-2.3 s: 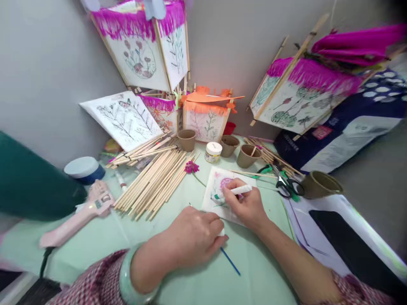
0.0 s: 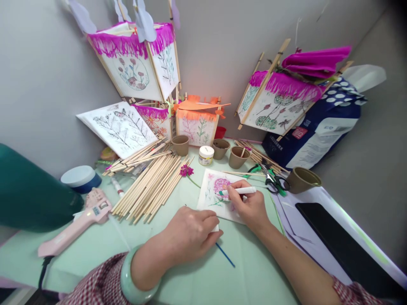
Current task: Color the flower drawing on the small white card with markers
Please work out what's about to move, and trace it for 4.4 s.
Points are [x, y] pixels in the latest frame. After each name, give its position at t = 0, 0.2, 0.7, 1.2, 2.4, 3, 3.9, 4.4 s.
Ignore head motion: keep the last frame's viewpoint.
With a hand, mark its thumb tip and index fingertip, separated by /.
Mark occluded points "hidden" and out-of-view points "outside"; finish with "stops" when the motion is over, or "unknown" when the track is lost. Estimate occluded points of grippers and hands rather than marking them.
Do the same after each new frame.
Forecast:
white marker with green tip: [238, 191] [237, 191] [236, 192] [236, 191] [232, 197] stops
right hand: [229, 187]/[230, 193] [227, 187]/[229, 193] [227, 187]/[229, 195] [227, 187]/[230, 194] [223, 194]/[225, 201] [220, 195]/[222, 203] [222, 196]/[225, 205] [224, 194]/[226, 203]

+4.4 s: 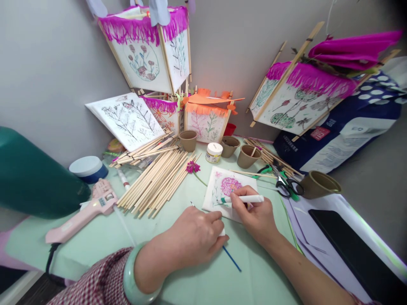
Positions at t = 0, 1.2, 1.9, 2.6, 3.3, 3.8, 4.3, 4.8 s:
white marker with green tip: [242, 199] [249, 207] [248, 207] [255, 204] [256, 206] [267, 203] [263, 210] [264, 210]
white marker cap: [223, 232] [209, 211] [211, 214] [211, 214] [212, 214] [214, 215] [217, 222] [216, 222]
left hand: [225, 234]/[215, 236] [211, 211]/[203, 218] [212, 214]/[208, 217] [212, 215]/[207, 217] [212, 214]/[207, 217] [215, 216]/[210, 217] [218, 223]/[215, 223] [218, 223]/[215, 223]
right hand: [233, 194]/[234, 204] [237, 201]/[238, 211] [238, 201]/[240, 212] [245, 197]/[246, 208] [245, 199]/[248, 211] [256, 195]/[257, 206] [252, 203]/[253, 213] [252, 202]/[254, 214]

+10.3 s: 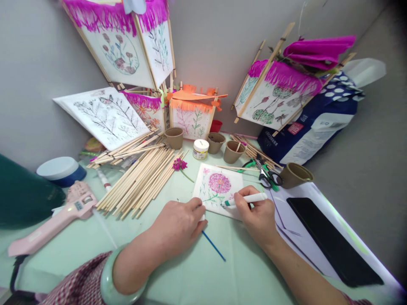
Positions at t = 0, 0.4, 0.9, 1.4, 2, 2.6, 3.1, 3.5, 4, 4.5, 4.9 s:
white marker with green tip: [245, 200] [245, 201] [260, 196] [273, 198] [260, 204] [259, 204] [263, 202] [264, 202] [266, 202] stops
white marker cap: [202, 217] [202, 217] [203, 218] [223, 233] hidden hidden hidden hidden hidden hidden hidden
left hand: [203, 219]/[200, 219] [203, 220]/[200, 219] [203, 218]/[200, 219] [221, 234]/[218, 230] [226, 231]/[227, 217] stops
right hand: [237, 194]/[238, 204] [235, 194]/[237, 206] [250, 190]/[250, 201] [264, 190]/[263, 201] [250, 197]/[252, 208] [249, 197]/[251, 209] [252, 196]/[254, 208] [254, 195]/[256, 207] [257, 196]/[258, 207] [261, 195]/[263, 207] [259, 197]/[262, 209]

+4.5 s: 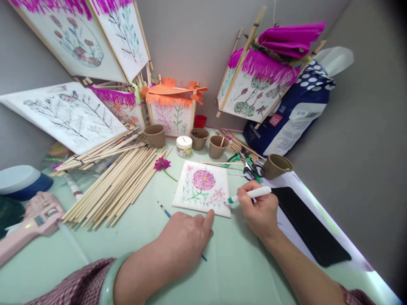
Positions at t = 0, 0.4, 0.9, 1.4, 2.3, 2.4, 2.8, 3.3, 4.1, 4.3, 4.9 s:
white marker with green tip: [249, 195] [247, 196] [249, 197] [256, 190] [244, 176] [240, 178] [239, 178] [243, 176] [239, 178] stops
right hand: [240, 190]/[243, 201] [239, 192]/[242, 203] [240, 191]/[242, 203] [247, 183]/[248, 193] [235, 171]/[236, 180] [234, 172]/[234, 181] [232, 173]/[234, 181] [236, 171]/[237, 180] [232, 174]/[233, 182] [231, 174]/[233, 182] [232, 171]/[233, 178]

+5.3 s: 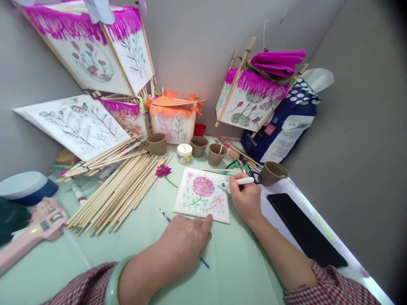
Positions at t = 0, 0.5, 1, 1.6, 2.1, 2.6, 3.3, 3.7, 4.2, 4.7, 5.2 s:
white marker with green tip: [238, 182] [240, 182] [238, 183] [241, 182] [246, 180] [240, 183] [242, 184] [238, 185] [237, 185] [239, 185] [244, 184]
right hand: [232, 178]/[232, 184] [233, 177]/[234, 185] [233, 178]/[233, 186] [235, 177]/[235, 184] [240, 176]/[240, 182] [235, 179]/[236, 187] [236, 179]/[237, 187] [232, 181]/[233, 188] [232, 180]/[233, 188] [234, 181]/[234, 188] [238, 180]/[238, 187]

